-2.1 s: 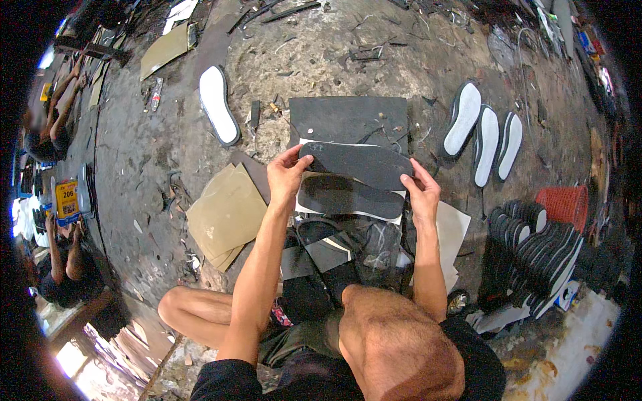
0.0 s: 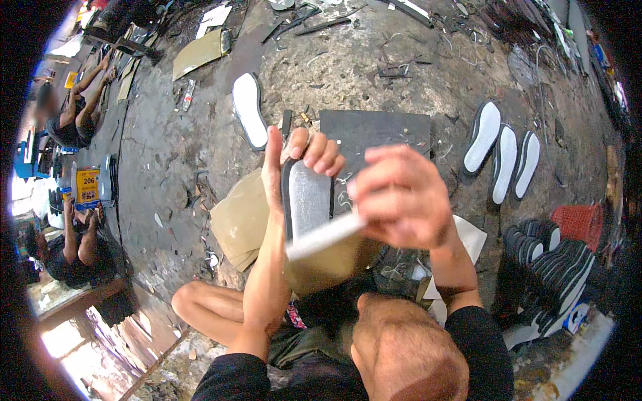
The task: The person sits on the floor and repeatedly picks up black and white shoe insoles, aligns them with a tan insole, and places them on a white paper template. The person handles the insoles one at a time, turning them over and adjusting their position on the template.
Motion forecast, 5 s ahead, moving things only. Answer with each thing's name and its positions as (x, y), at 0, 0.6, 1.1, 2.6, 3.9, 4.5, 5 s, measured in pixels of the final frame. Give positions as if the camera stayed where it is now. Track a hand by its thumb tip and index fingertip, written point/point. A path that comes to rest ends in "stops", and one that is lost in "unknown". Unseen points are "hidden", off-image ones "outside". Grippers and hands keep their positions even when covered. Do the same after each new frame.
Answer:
tan sheet with white backing: (329, 256) (336, 234) (346, 236) (164, 102) (178, 86) stops
tan sheet with white backing: (239, 221) (239, 221) (239, 221) (253, 212) (381, 189) (388, 174) (388, 174)
tan sheet with white backing: hidden hidden hidden hidden (270, 233) (243, 215) (243, 215)
black and white insole: (308, 195) (339, 173) (350, 193) hidden hidden hidden hidden
black and white insole: (481, 137) (481, 137) (481, 137) (481, 137) (481, 137) (481, 137) (471, 123)
left hand: (267, 128)/(292, 159) (306, 148)/(337, 155) (350, 231)/(344, 192) (224, 236)/(224, 236) (221, 236)/(224, 234) (311, 201)/(313, 198) (346, 190)/(324, 163)
right hand: (348, 220)/(357, 200) (360, 199)/(375, 182) (377, 214)/(387, 201) (223, 125)/(218, 120) (426, 169)/(422, 170) (348, 220)/(343, 213) (456, 155)/(479, 147)

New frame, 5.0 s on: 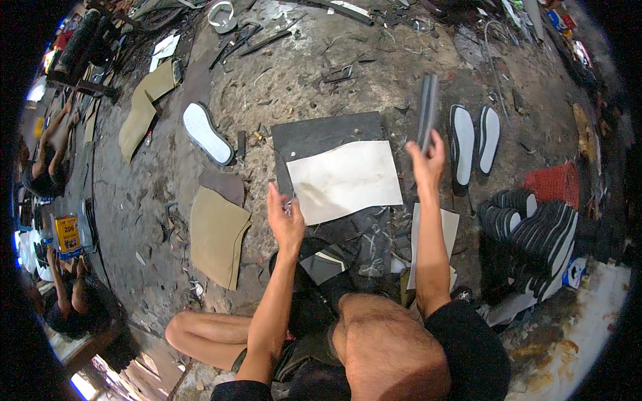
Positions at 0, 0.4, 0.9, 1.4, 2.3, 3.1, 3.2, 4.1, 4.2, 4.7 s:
tan sheet with white backing: (346, 180) (346, 180) (346, 180) (353, 177) (339, 189) (333, 200) (333, 200) (333, 200) (333, 200) (278, 227)
black and white insole: (432, 112) (307, 202) (383, 184) (472, 150) (454, 149) (338, 178) (339, 176) (336, 173) (333, 173) (318, 178)
black and white insole: (423, 112) (289, 207) (218, 226) stops
left hand: (311, 200)/(285, 177) (309, 230)/(295, 207) (269, 230)/(242, 213) (332, 207)/(308, 190) (307, 180)/(296, 166) (296, 178)/(284, 172) (295, 176)/(282, 170) (294, 174)/(284, 169) (293, 175)/(283, 170) (215, 173)/(238, 169)
right hand: (415, 147)/(438, 134) (330, 247)/(323, 216) (347, 207)/(353, 191) (496, 178)/(520, 181) (487, 175)/(506, 174) (384, 174)/(391, 158) (384, 174)/(390, 161) (378, 173)/(388, 163) (376, 174)/(392, 163) (348, 264)/(341, 234)

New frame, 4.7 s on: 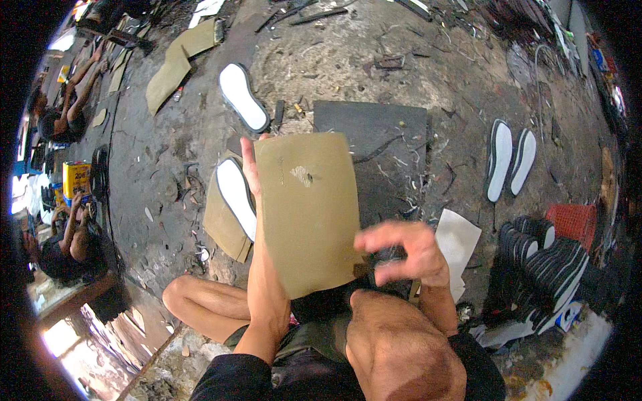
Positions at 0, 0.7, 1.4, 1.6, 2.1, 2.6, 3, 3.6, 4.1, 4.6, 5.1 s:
tan sheet with white backing: (309, 211) (322, 241) (339, 215) (342, 216) (372, 160) (398, 183) (386, 186) stops
black and white insole: (353, 165) (310, 177) hidden hidden hidden (387, 155) (385, 150) (368, 198) stops
black and white insole: (237, 197) (237, 197) (237, 197) (237, 197) (237, 197) (260, 190) (494, 156) (466, 146) (381, 167) stops
left hand: (244, 141)/(271, 141) (246, 145)/(300, 119) (319, 163)/(330, 172) (342, 189)/(337, 176) (273, 179)/(246, 154) (265, 231)/(260, 207) (358, 173)/(353, 133) (399, 235)/(399, 233) (336, 143)/(330, 130) (338, 151)/(333, 137) (339, 149)/(334, 136)
right hand: (373, 261)/(374, 229) (340, 206)/(356, 194) (348, 177)/(348, 157) (359, 157)/(356, 152) (399, 164)/(409, 130) (330, 232)/(341, 182) (533, 196)/(548, 194) (503, 183)/(520, 180) (423, 186)/(434, 172) (418, 187)/(428, 177) (417, 187)/(427, 177)

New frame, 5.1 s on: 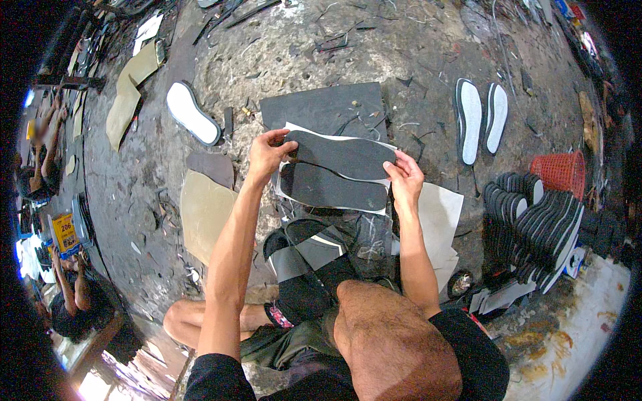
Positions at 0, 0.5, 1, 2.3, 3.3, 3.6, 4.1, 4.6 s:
tan sheet with white backing: (336, 174) (343, 175) (276, 220) (311, 217) (292, 190) (117, 129) (118, 113) (118, 113)
tan sheet with white backing: (206, 215) (206, 215) (206, 215) (206, 215) (206, 215) (210, 223) (179, 218) (264, 185)
tan sheet with patchy white backing: hidden hidden hidden hidden hidden hidden (179, 227) (208, 240)
left hand: (295, 143)/(288, 131) (279, 135)/(284, 132) (198, 128)/(228, 131) (302, 235)/(287, 192) (182, 238)/(174, 239) (202, 250)/(203, 250) (189, 251)/(199, 244) (181, 278)/(191, 281)
right hand: (385, 164)/(393, 152) (384, 174)/(394, 164) (280, 174)/(277, 121) (319, 213)/(312, 145) (284, 136)/(277, 129) (178, 176)/(173, 158) (203, 256)/(202, 234) (302, 161)/(300, 155)

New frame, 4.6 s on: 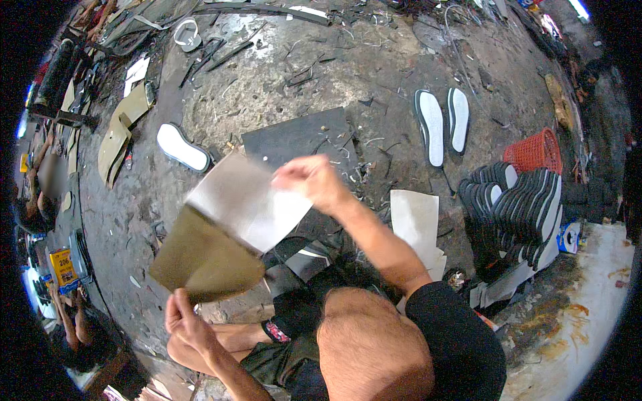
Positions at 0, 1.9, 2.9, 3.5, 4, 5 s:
tan sheet with white backing: (249, 200) (298, 178) (298, 178) (305, 167) (298, 171) (296, 169)
tan sheet with patchy white backing: (204, 261) (230, 229) stops
black and white insole: hidden (410, 122) (333, 186) (436, 157) (411, 161) (307, 195)
black and white insole: (430, 127) (419, 121) (217, 235) (206, 233) stops
left hand: (180, 292)/(189, 295) (318, 217)/(307, 198) (228, 254)/(210, 238) (297, 180)/(300, 171) (296, 172)/(299, 167) (269, 207)/(261, 202)
right hand: (281, 180)/(278, 176) (411, 154)/(429, 139) (312, 229)/(311, 208) (472, 173)/(493, 151) (457, 166)/(476, 147) (351, 191)/(356, 176)

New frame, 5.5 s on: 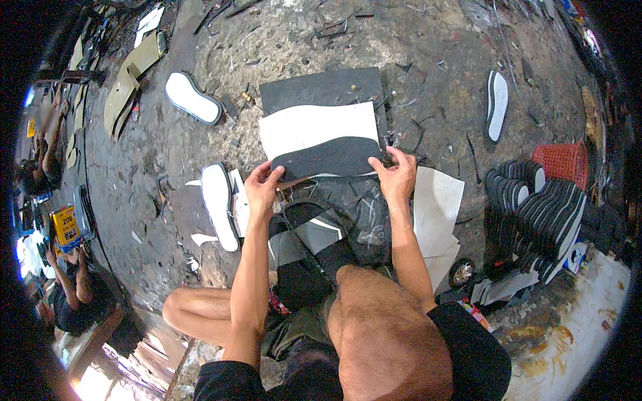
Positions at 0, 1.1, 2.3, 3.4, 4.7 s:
tan sheet with white backing: (318, 128) (237, 260) (308, 197) (351, 145) (326, 159)
black and white insole: (326, 157) (252, 188) hidden hidden (346, 134)
black and white insole: (219, 207) (219, 207) (219, 207) (219, 207) (432, 105)
left hand: (282, 167)/(274, 161) (213, 128)/(228, 153) (270, 172)/(249, 134) (207, 147)/(187, 132) (383, 171)/(364, 151)
right hand: (375, 159)/(387, 150) (300, 242)/(288, 242) (286, 181)/(309, 121) (361, 109)/(357, 98) (477, 139)/(492, 132)

